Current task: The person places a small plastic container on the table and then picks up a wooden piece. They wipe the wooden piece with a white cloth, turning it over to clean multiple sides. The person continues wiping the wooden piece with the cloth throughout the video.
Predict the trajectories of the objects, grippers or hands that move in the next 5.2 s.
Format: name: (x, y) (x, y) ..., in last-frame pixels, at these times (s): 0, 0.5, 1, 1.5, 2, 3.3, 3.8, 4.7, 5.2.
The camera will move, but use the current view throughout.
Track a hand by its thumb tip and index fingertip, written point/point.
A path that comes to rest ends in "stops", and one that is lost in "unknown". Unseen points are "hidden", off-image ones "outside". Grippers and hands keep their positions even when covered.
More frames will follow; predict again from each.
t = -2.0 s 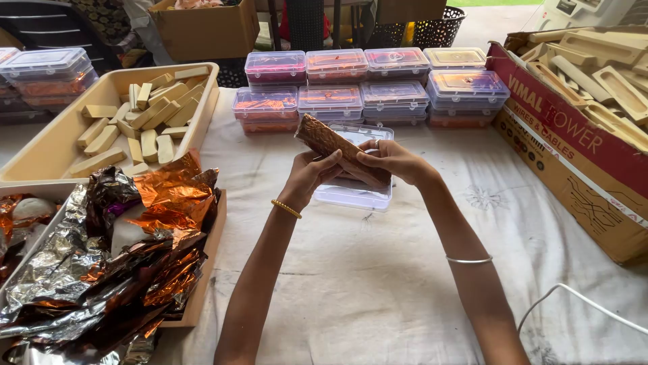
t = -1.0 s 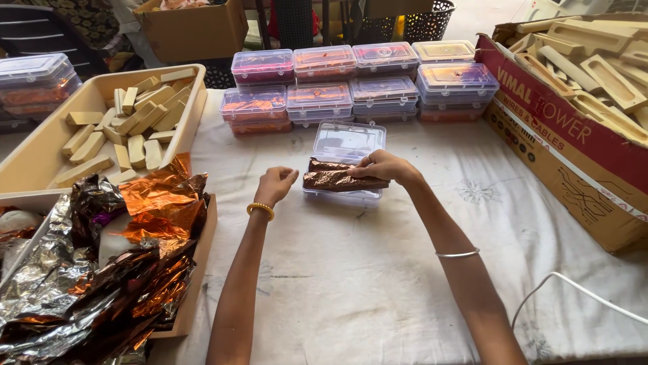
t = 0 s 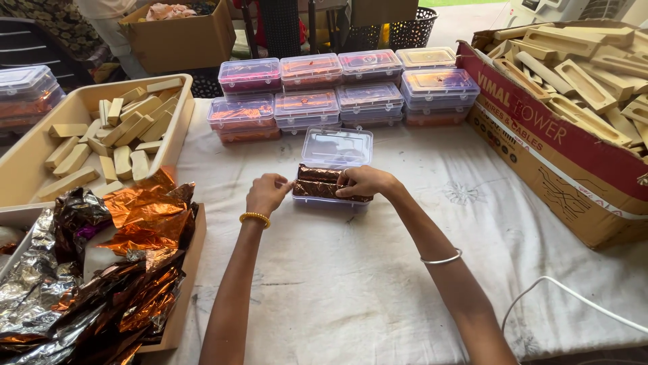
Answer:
clear plastic box with hinged lid: (334, 172) (334, 172) (334, 172) (334, 172) (325, 168) (323, 194) (330, 192) stops
left hand: (292, 183)/(286, 183) (312, 189)/(311, 184) (329, 201)/(319, 178) (331, 203)/(317, 180) (333, 202)/(315, 184) (300, 188)/(280, 169) (298, 194)/(295, 175) (300, 198)/(292, 178) (300, 198)/(288, 175)
right hand: (337, 194)/(341, 184) (337, 188)/(337, 183) (338, 191)/(339, 189) (361, 190)/(355, 185) (360, 169)/(361, 166) (339, 215)/(344, 183) (340, 211)/(343, 184) (347, 208)/(368, 176) (359, 199)/(374, 175)

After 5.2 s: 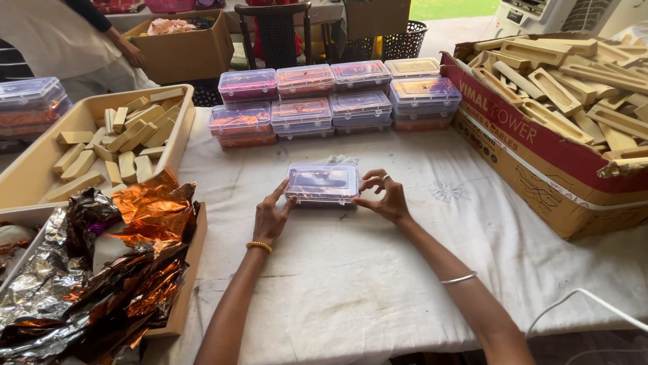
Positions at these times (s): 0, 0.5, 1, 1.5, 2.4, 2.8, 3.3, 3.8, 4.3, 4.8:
clear plastic box with hinged lid: (322, 184) (326, 183) (322, 184) (323, 185) (322, 185) (321, 184) (329, 177) (365, 100) (361, 92) (366, 88)
left hand: (297, 198)/(286, 177) (296, 195)/(285, 175) (295, 197)/(284, 177) (294, 198)/(285, 180) (293, 210)/(287, 183) (291, 201)/(291, 188) (290, 193)/(283, 180) (296, 196)/(287, 184) (298, 198)/(291, 184) (301, 202)/(297, 190)
right hand: (352, 198)/(367, 176) (366, 190)/(371, 179) (357, 199)/(358, 195) (360, 196)/(367, 181) (349, 205)/(357, 191) (347, 209)/(357, 191) (352, 201)/(358, 181) (388, 110)/(390, 96) (371, 111)/(357, 100) (377, 116)/(371, 92)

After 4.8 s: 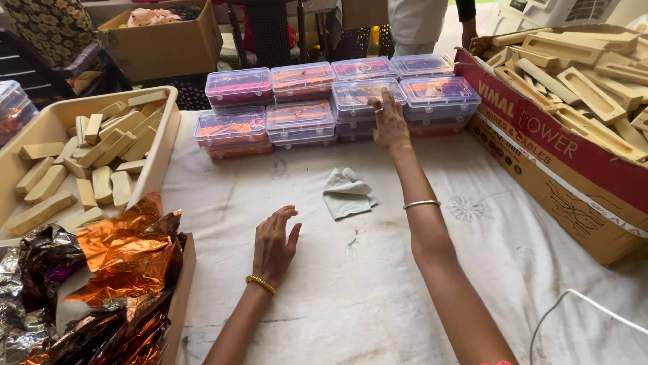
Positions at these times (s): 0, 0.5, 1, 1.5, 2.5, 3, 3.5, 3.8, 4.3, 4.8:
grooved wooden piece: hidden hidden hidden hidden hidden hidden hidden hidden (314, 194) (298, 213)
grooved wooden piece: hidden hidden hidden hidden hidden hidden hidden hidden (329, 135) (392, 166)
left hand: (298, 225)/(293, 212) (294, 227)/(292, 214) (295, 231)/(293, 217) (294, 234)/(293, 219) (290, 235)/(290, 223) (298, 237)/(295, 220) (298, 239)/(294, 221) (296, 239)/(290, 222) (309, 249)/(288, 208) (284, 220)/(282, 218)
right hand: (377, 125)/(371, 99) (518, 84)/(525, 69) (580, 130)/(582, 120) (613, 120)/(628, 122) (608, 68)/outside unknown

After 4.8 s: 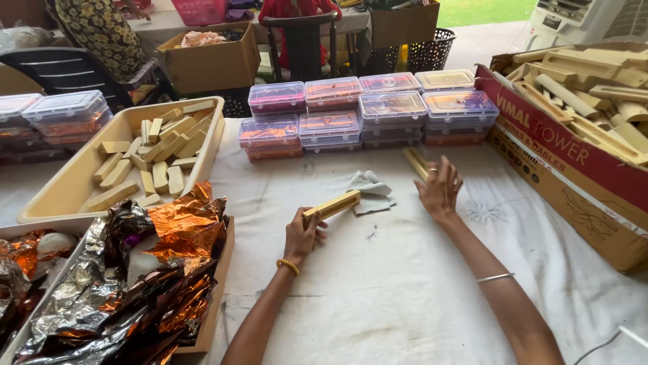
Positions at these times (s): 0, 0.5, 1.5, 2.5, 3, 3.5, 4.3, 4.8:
grooved wooden piece: (332, 206) (331, 206) (338, 201) (331, 201) (342, 203) (337, 205) (347, 204) (330, 205)
small white cloth: (372, 193) (368, 192) (360, 199) (344, 206) (327, 203) (337, 212) stops
left hand: (320, 211)/(317, 211) (322, 214)/(313, 203) (330, 209)/(318, 198) (320, 203)/(318, 205) stops
right hand: (413, 180)/(429, 166) (365, 196)/(369, 190) (360, 196)/(351, 184) (354, 202)/(343, 187) (339, 216)/(329, 202) (345, 205)/(340, 191) (340, 212)/(329, 201) (346, 207)/(338, 191)

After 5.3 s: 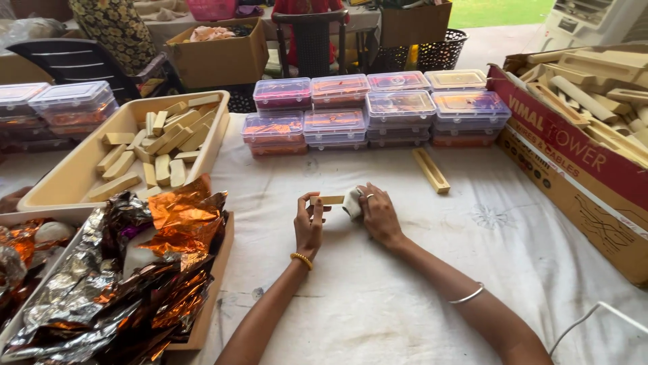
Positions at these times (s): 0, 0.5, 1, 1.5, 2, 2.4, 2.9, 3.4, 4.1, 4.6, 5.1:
grooved wooden piece: (335, 201) (341, 199) (356, 203) (346, 202) (342, 199) (348, 200) (353, 202) (352, 201) (353, 201) (349, 207) (362, 208)
small white cloth: (352, 203) (355, 199) (346, 193) (364, 193) (356, 199) (334, 199) (370, 189) (349, 197) (350, 206) (372, 192) (358, 211)
left hand: (319, 199)/(318, 194) (322, 203)/(323, 190) (334, 209)/(329, 189) (330, 205)/(329, 192) (329, 205)/(327, 194) (323, 205)/(325, 199) (344, 218)/(336, 191) (333, 217)/(321, 187) (336, 214)/(335, 199) (337, 220)/(328, 205) (343, 220)/(338, 203)
right hand: (362, 196)/(360, 185) (363, 204)/(352, 189) (350, 213)/(333, 197) (351, 201)/(355, 180) (359, 200)/(355, 182) (339, 214)/(329, 194) (372, 195)/(362, 183) (344, 211)/(333, 199) (352, 209)/(343, 194) (361, 200)/(366, 192) (365, 216)/(360, 207)

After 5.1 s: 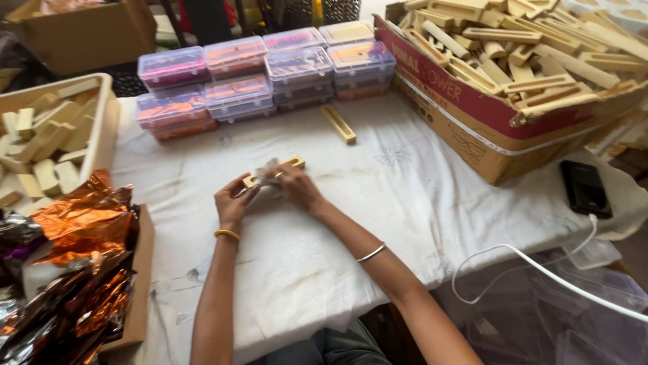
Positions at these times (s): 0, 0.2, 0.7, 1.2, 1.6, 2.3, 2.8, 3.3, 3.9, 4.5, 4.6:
small white cloth: (268, 176) (290, 167) (292, 168) (276, 179) (274, 176) (293, 169) (248, 183) (296, 166) (271, 178) (248, 183) (249, 183)
right hand: (277, 180)/(270, 172) (294, 167)/(289, 163) (296, 166)/(289, 165) (278, 175)/(273, 173) (273, 180)/(268, 174) (294, 168)/(286, 162) (260, 188)/(243, 182) (299, 163)/(289, 160) (274, 175)/(262, 169) (259, 189)/(242, 179) (261, 185)/(246, 176)

